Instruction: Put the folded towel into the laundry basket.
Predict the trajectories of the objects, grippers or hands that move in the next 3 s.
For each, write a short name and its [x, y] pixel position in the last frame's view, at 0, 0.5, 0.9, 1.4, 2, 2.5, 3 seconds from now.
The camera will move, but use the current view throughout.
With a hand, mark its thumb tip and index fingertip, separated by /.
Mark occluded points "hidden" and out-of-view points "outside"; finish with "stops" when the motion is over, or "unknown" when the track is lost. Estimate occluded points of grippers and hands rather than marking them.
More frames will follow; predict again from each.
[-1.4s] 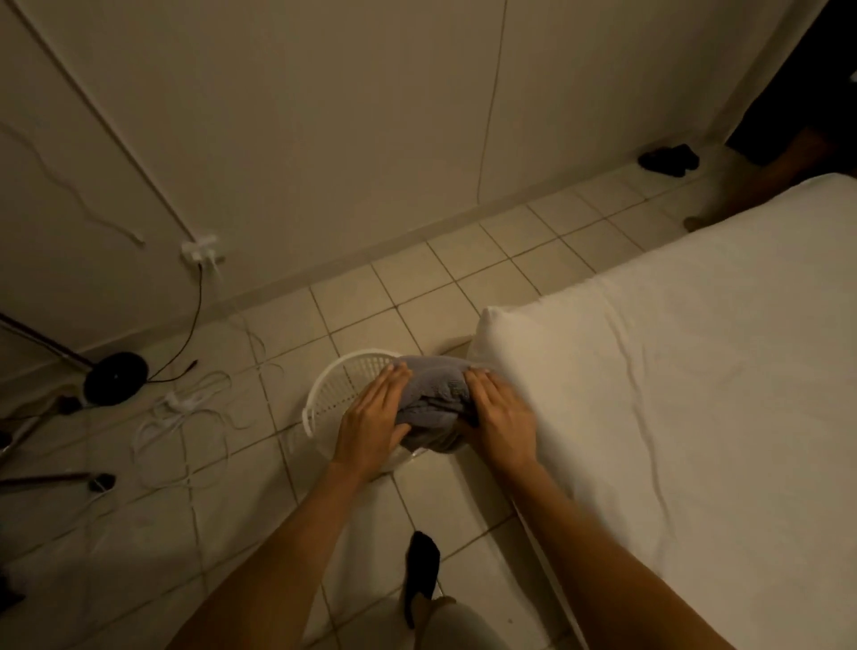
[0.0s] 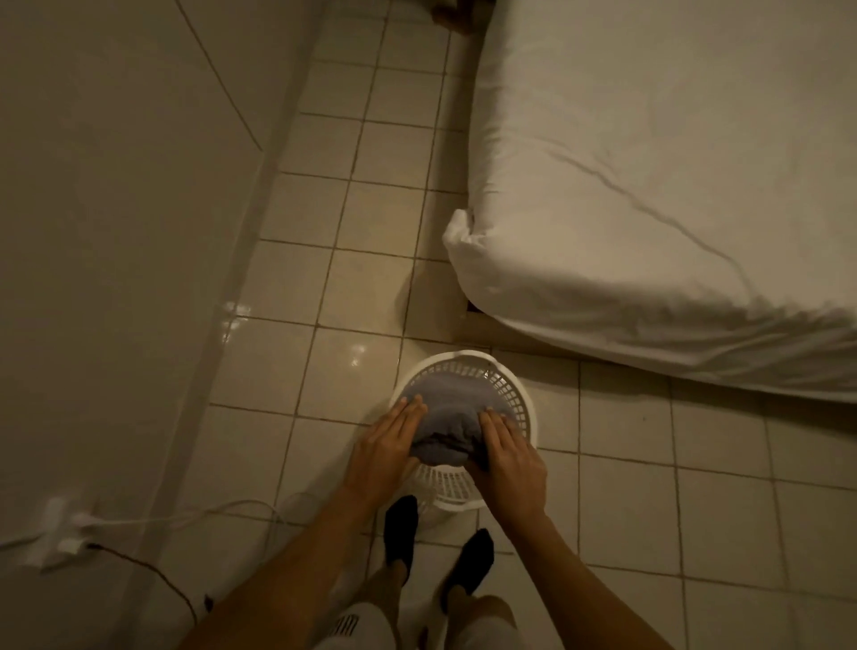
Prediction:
folded gray towel: [453, 417] [470, 427] [456, 428] [449, 437] [445, 443] stops
left hand: [415, 479]/[417, 419] [432, 473]/[441, 426] [433, 450]/[440, 414] [426, 460]/[432, 425] [434, 471]/[439, 444] [446, 447]/[440, 433] [445, 451]/[441, 436]
right hand: [461, 473]/[483, 421] [472, 475]/[493, 436] [460, 450]/[478, 425] [452, 467]/[463, 443] [458, 482]/[459, 459] [460, 452]/[462, 448] [460, 455]/[464, 449]

